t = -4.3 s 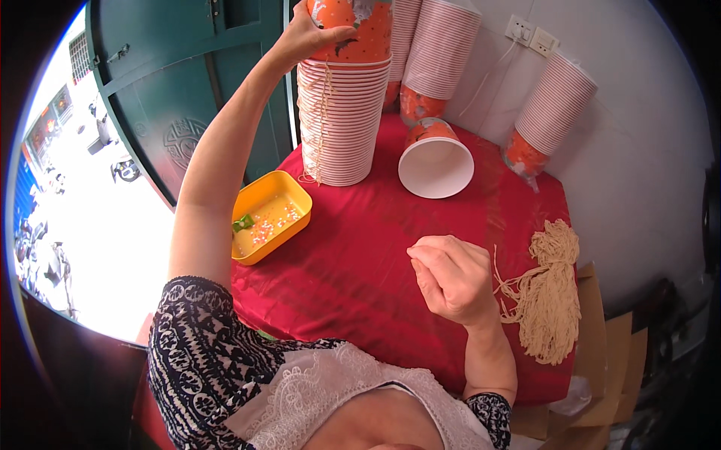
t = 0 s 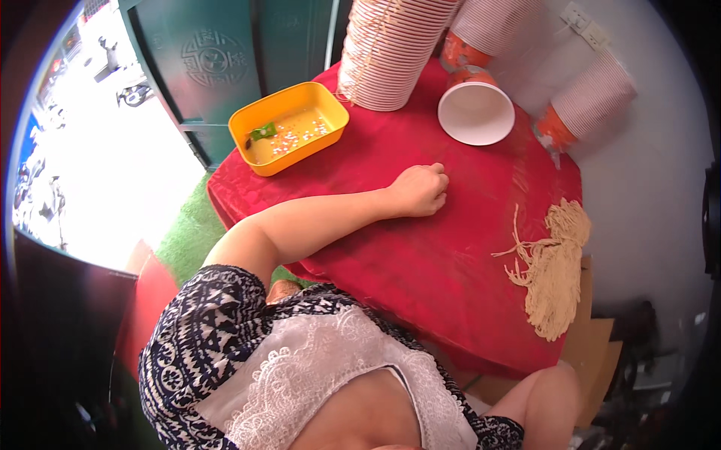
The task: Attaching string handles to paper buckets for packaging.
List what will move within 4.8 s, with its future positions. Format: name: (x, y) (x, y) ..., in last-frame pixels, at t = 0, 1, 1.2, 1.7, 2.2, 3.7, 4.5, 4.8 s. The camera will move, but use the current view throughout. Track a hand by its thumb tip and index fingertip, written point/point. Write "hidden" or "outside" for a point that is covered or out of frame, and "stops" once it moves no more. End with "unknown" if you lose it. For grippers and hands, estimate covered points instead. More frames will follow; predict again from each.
red tablecloth: (434, 247) (434, 247) (434, 247) (443, 260) (472, 315) (471, 294) (475, 286) (469, 282)
left hand: (441, 197)/(437, 193) (377, 337)/(382, 334) (366, 344)/(373, 337) (371, 340)/(380, 333) (468, 364)/(508, 341) (519, 300)/(529, 308) stops

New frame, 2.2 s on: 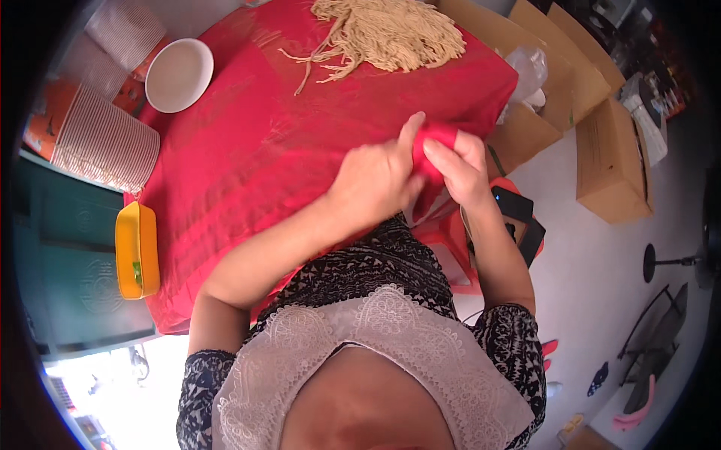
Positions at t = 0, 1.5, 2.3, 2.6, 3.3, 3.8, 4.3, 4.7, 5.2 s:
red tablecloth: (304, 157) (366, 130) (369, 121) (367, 124) (363, 127) (364, 125) (371, 122) (374, 121) (379, 119)
left hand: (417, 179)/(411, 117) (373, 82)/(393, 72) (371, 78)/(392, 68) (368, 82)/(390, 69) (356, 82)/(379, 67) (352, 84)/(375, 68) (356, 80)/(377, 66) (360, 83)/(376, 70) (379, 88)/(397, 80)
right hand: (429, 143)/(415, 145) (455, 139)/(453, 134) (466, 130)/(466, 120) (466, 129)/(466, 119) (462, 131)/(463, 122) (447, 138)/(451, 125) (439, 144)/(449, 128) (425, 149)/(441, 132) (378, 176)/(383, 173)

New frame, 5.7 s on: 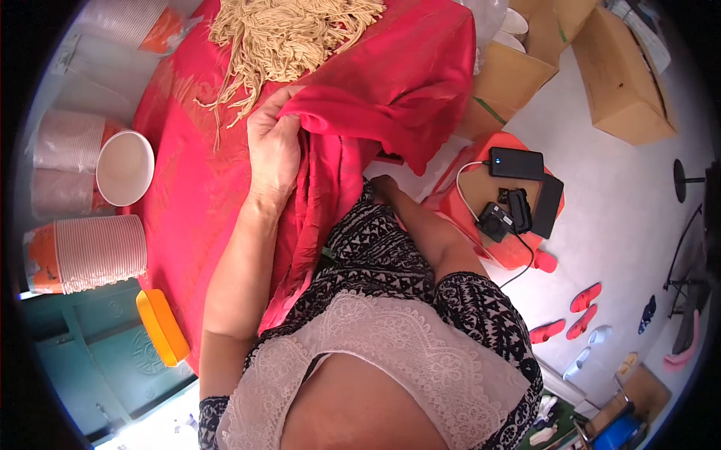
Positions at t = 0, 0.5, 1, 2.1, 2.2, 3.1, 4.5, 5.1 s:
red tablecloth: (310, 146) (316, 144) (280, 167) (281, 158) stops
orange paper bucket: (124, 168) (124, 168) (124, 168) (124, 168) (124, 168) (149, 129) (156, 145) (153, 141)
left hand: (309, 101)/(325, 87) (319, 97)/(335, 83) (349, 118)/(362, 99) (195, 210)/(206, 207) (187, 199)/(198, 197) (203, 187)/(207, 180) (159, 178)/(161, 181) (158, 183)/(155, 180)
right hand: (375, 201)/(376, 192) (358, 182)/(351, 188) unknown

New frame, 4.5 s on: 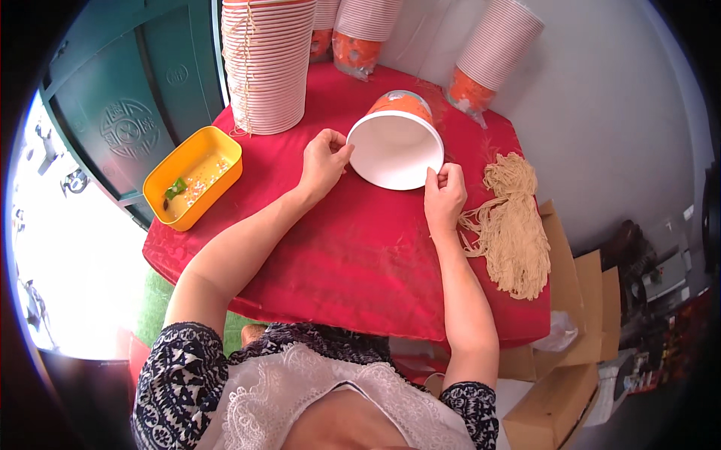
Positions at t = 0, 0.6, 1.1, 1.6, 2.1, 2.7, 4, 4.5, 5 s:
orange paper bucket: (395, 146) (397, 140) (395, 144) (398, 147) (385, 153) (379, 168) (385, 219) (344, 178) (342, 180)
orange paper bucket: (400, 107) (397, 99) (390, 101) (382, 102) (362, 96) (428, 104) stops
left hand: (350, 144)/(346, 146) (349, 148)/(348, 142) (352, 155)/(348, 151) (347, 154)/(353, 144) (333, 142)/(332, 145) (331, 131)/(340, 128) (404, 176)/(404, 169) (347, 192)/(352, 187) (323, 232)/(333, 226)
right hand: (430, 170)/(441, 176) (429, 169)/(433, 166) (426, 172)/(429, 179) (426, 173)/(420, 172) (416, 181)/(406, 184) (428, 183)/(414, 190) (434, 172)/(416, 183) (485, 194)/(481, 197) (437, 240)/(440, 236)

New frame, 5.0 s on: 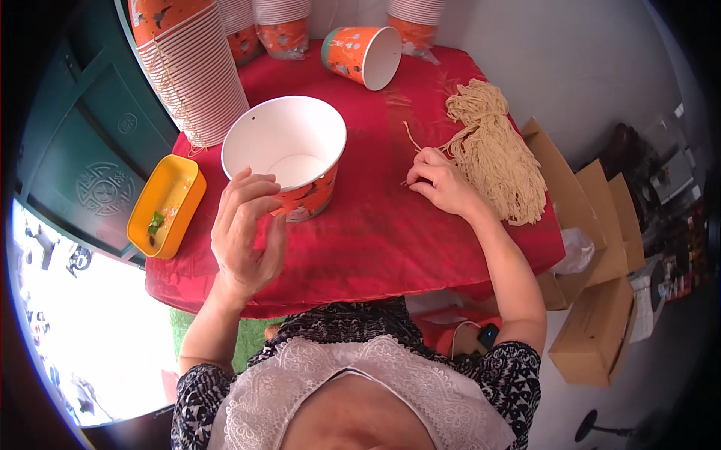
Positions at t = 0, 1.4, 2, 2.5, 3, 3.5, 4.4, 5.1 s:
orange paper bucket: (286, 155) (286, 155) (286, 155) (286, 155) (286, 155) (286, 155) (287, 155) (271, 134)
beige string: (412, 180) (405, 181) (381, 210) (402, 227) (415, 217) (407, 218) (412, 217) (420, 201)
left hand: (277, 212)/(277, 203) (288, 248)/(291, 248) (321, 243)/(321, 256) (315, 248)/(312, 258) (264, 217)/(267, 225) (256, 213)/(256, 214) (319, 174)/(314, 179) (309, 174)/(297, 177)
right hand: (413, 187)/(415, 182) (365, 212)/(374, 211) (328, 250)/(335, 246) (330, 257)/(338, 257) (344, 196)/(355, 208) (336, 187)/(348, 197) (334, 177)/(340, 189) (314, 166)/(316, 185)

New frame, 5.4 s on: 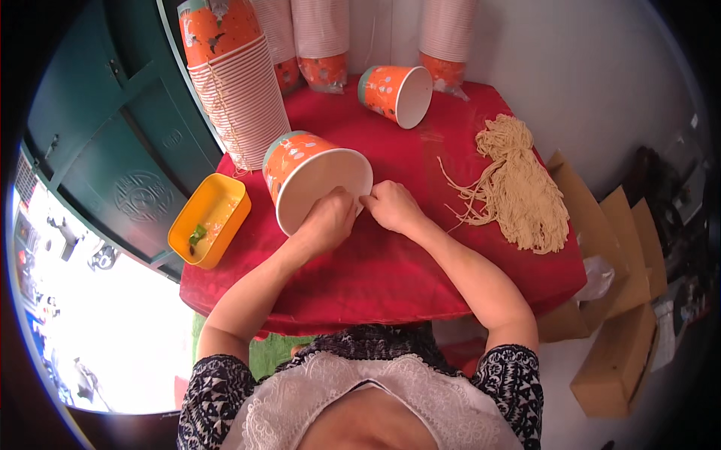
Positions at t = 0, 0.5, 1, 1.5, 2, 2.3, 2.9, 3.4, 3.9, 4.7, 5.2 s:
orange paper bucket: (315, 180) (322, 177) (327, 177) (329, 176) (331, 174) (331, 175) (330, 174) (331, 174) (329, 174) (335, 173) (335, 173)
beige string: (451, 229) (447, 232) (443, 214) (431, 205) (430, 202) (428, 203) (428, 202) (354, 241) (359, 278) stops
left hand: (350, 206)/(344, 209) (355, 194)/(358, 205) (365, 207)/(363, 208) (364, 206)/(363, 204) (361, 209)/(362, 207) (362, 209)/(362, 208) (363, 206)/(361, 206) (364, 210)/(362, 207) (362, 212)/(362, 206) (357, 210)/(359, 203) (358, 205)/(356, 202)
right hand: (362, 198)/(372, 204) (367, 198)/(377, 203) (376, 199)/(376, 205) (376, 200)/(372, 202) (380, 203)/(371, 188) (373, 205)/(370, 198) (374, 212)/(373, 210) (354, 276)/(353, 269) (377, 204)/(375, 197) (377, 199)/(370, 185) (376, 198)/(371, 189)

